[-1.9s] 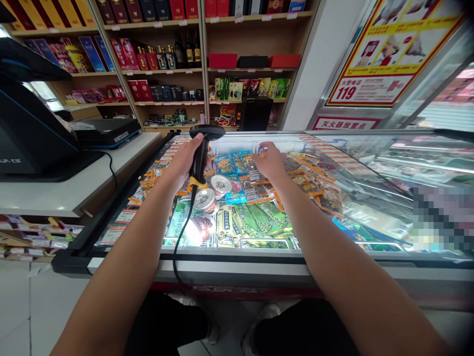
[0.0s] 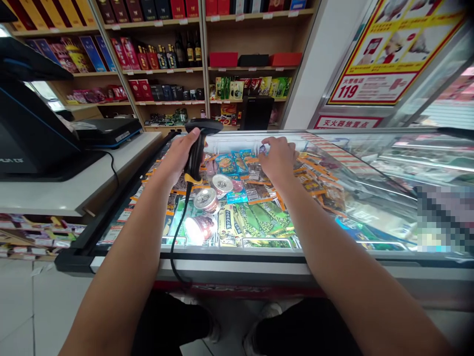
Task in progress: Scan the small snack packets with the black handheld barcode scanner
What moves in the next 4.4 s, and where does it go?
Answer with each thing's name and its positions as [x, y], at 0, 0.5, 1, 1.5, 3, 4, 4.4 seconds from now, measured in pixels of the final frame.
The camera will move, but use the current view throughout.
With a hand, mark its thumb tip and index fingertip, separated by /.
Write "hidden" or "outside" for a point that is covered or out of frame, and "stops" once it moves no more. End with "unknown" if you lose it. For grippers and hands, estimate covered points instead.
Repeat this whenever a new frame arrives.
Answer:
black handheld barcode scanner: [197, 149] [197, 149] [203, 154] [222, 166] [174, 141] [206, 162] [207, 162]
small orange-edged snack packet: hidden hidden [244, 171] [259, 166] hidden hidden hidden
small orange-edged snack packet: hidden hidden hidden hidden [187, 183] [246, 159] [245, 161]
left hand: [198, 124]/[207, 144] [196, 123]/[205, 143] [205, 130]/[211, 151] [225, 145]/[229, 170] [168, 115]/[184, 137] [210, 135]/[216, 161] [211, 137]/[215, 164]
right hand: [262, 151]/[261, 143] [201, 190]/[198, 176] [246, 156]/[241, 159] [256, 154]/[261, 153] [186, 194]/[191, 175] [256, 149]/[252, 147] [254, 150]/[249, 149]

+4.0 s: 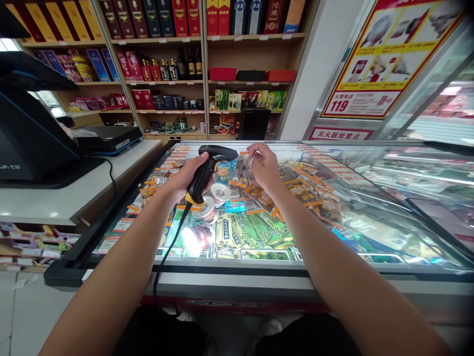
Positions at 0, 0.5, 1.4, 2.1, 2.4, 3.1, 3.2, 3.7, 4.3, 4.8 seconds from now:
black handheld barcode scanner: [205, 172] [205, 172] [188, 158] [207, 172] [213, 180] [218, 183] [218, 184] [193, 157] [194, 156] [208, 172]
small orange-edged snack packet: hidden hidden hidden [250, 175] [257, 171] [265, 162] [265, 162] hidden hidden hidden
small orange-edged snack packet: hidden hidden hidden [202, 228] [202, 228] [202, 228] [202, 228] [202, 228] [216, 212] [253, 165]
left hand: [209, 147]/[215, 171] [210, 149]/[213, 174] [183, 131]/[199, 152] [209, 145]/[220, 169] [220, 159]/[227, 183] [225, 164]/[234, 187] [225, 164]/[233, 186] [188, 129]/[206, 151] [190, 131]/[209, 151] [212, 146]/[219, 171]
right hand: [253, 160]/[250, 158] [252, 161]/[246, 160] [199, 195]/[192, 191] [245, 161]/[255, 160] [252, 159]/[259, 157] [263, 153]/[268, 152] [263, 152]/[268, 152] [235, 169]/[228, 173] [204, 203]/[201, 194] [255, 147]/[260, 145]

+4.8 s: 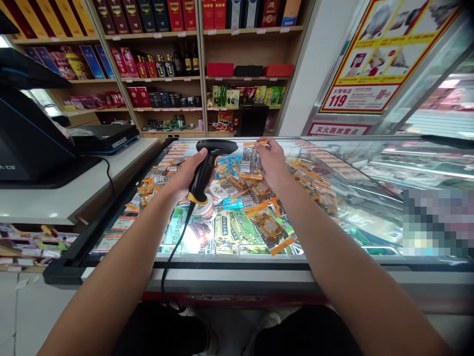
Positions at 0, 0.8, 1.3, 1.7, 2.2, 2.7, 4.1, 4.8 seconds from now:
black handheld barcode scanner: [205, 168] [169, 153] [152, 158] [146, 170] [148, 177] hidden [193, 180] [185, 171]
small orange-edged snack packet: [250, 161] [256, 176] [260, 184] [260, 184] [260, 184] [260, 184] hidden hidden
left hand: [208, 143]/[216, 168] [168, 128]/[176, 146] [144, 136]/[158, 152] [139, 156]/[153, 166] [147, 160]/[157, 171] unknown
right hand: [253, 142]/[258, 141] [228, 167]/[228, 159] unknown

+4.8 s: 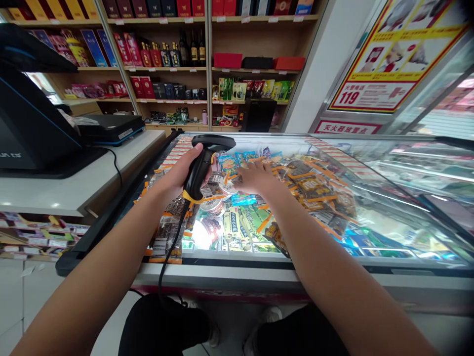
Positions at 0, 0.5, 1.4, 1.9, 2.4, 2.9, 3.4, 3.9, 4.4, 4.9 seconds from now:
black handheld barcode scanner: [201, 165] [197, 162] [203, 179] [194, 162] [191, 156] [198, 164] [181, 150] [183, 151] [185, 155] [194, 164]
small orange-edged snack packet: hidden hidden hidden hidden [225, 170] [234, 158] [282, 179] [282, 179] hidden hidden
small orange-edged snack packet: hidden hidden hidden hidden hidden hidden hidden hidden [221, 168] [232, 165]
left hand: [202, 140]/[214, 163] [198, 135]/[211, 160] [216, 164]/[208, 186] [199, 138]/[205, 162] [189, 129]/[205, 153] [201, 141]/[208, 163] [179, 121]/[197, 145] [177, 122]/[194, 146] [187, 127]/[197, 152] [204, 142]/[203, 166]
right hand: [232, 183]/[238, 169] [229, 171]/[237, 173] [251, 148]/[251, 145] [237, 159]/[237, 153] [222, 167]/[224, 157] [228, 162]/[233, 152] [241, 167]/[248, 144] [179, 213]/[184, 196] [227, 155]/[224, 154] [238, 151]/[236, 149]

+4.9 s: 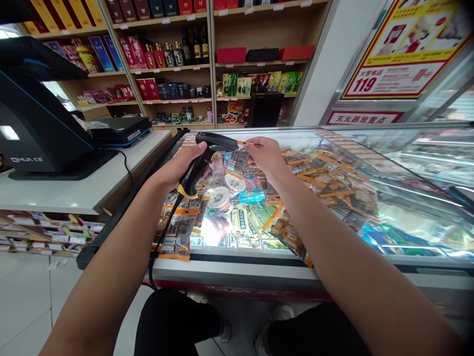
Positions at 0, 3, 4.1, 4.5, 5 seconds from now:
black handheld barcode scanner: [201, 161] [205, 164] [195, 160] [198, 161] [184, 147]
left hand: [210, 138]/[210, 163] [213, 143]/[215, 167] [200, 134]/[207, 157] [205, 139]/[208, 163] [178, 117]/[199, 138]

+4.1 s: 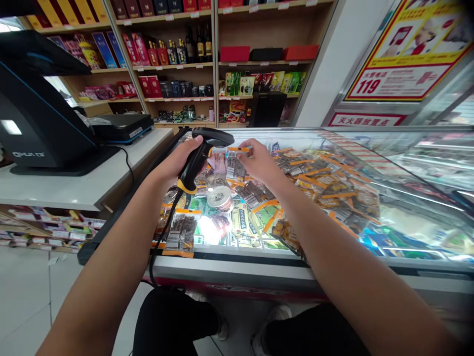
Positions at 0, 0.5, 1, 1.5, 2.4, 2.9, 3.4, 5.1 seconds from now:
black handheld barcode scanner: [198, 158] [200, 159] [187, 145] [187, 149] [193, 157] [192, 152] [162, 145] [203, 149]
small orange-edged snack packet: [181, 232] [181, 232] [181, 232] [213, 186] [241, 162] hidden hidden hidden
left hand: [203, 132]/[209, 155] [209, 137]/[211, 162] [182, 115]/[202, 136] [188, 120]/[203, 141] [202, 136]/[207, 158] [195, 127]/[204, 150] [159, 117]/[183, 144] [203, 124]/[211, 146]
right hand: [238, 156]/[237, 151] [244, 151]/[245, 147] [206, 183]/[212, 177] [211, 180]/[214, 169] [247, 149]/[246, 154] [261, 146]/[268, 139] [187, 204]/[188, 203] [223, 182]/[215, 168]

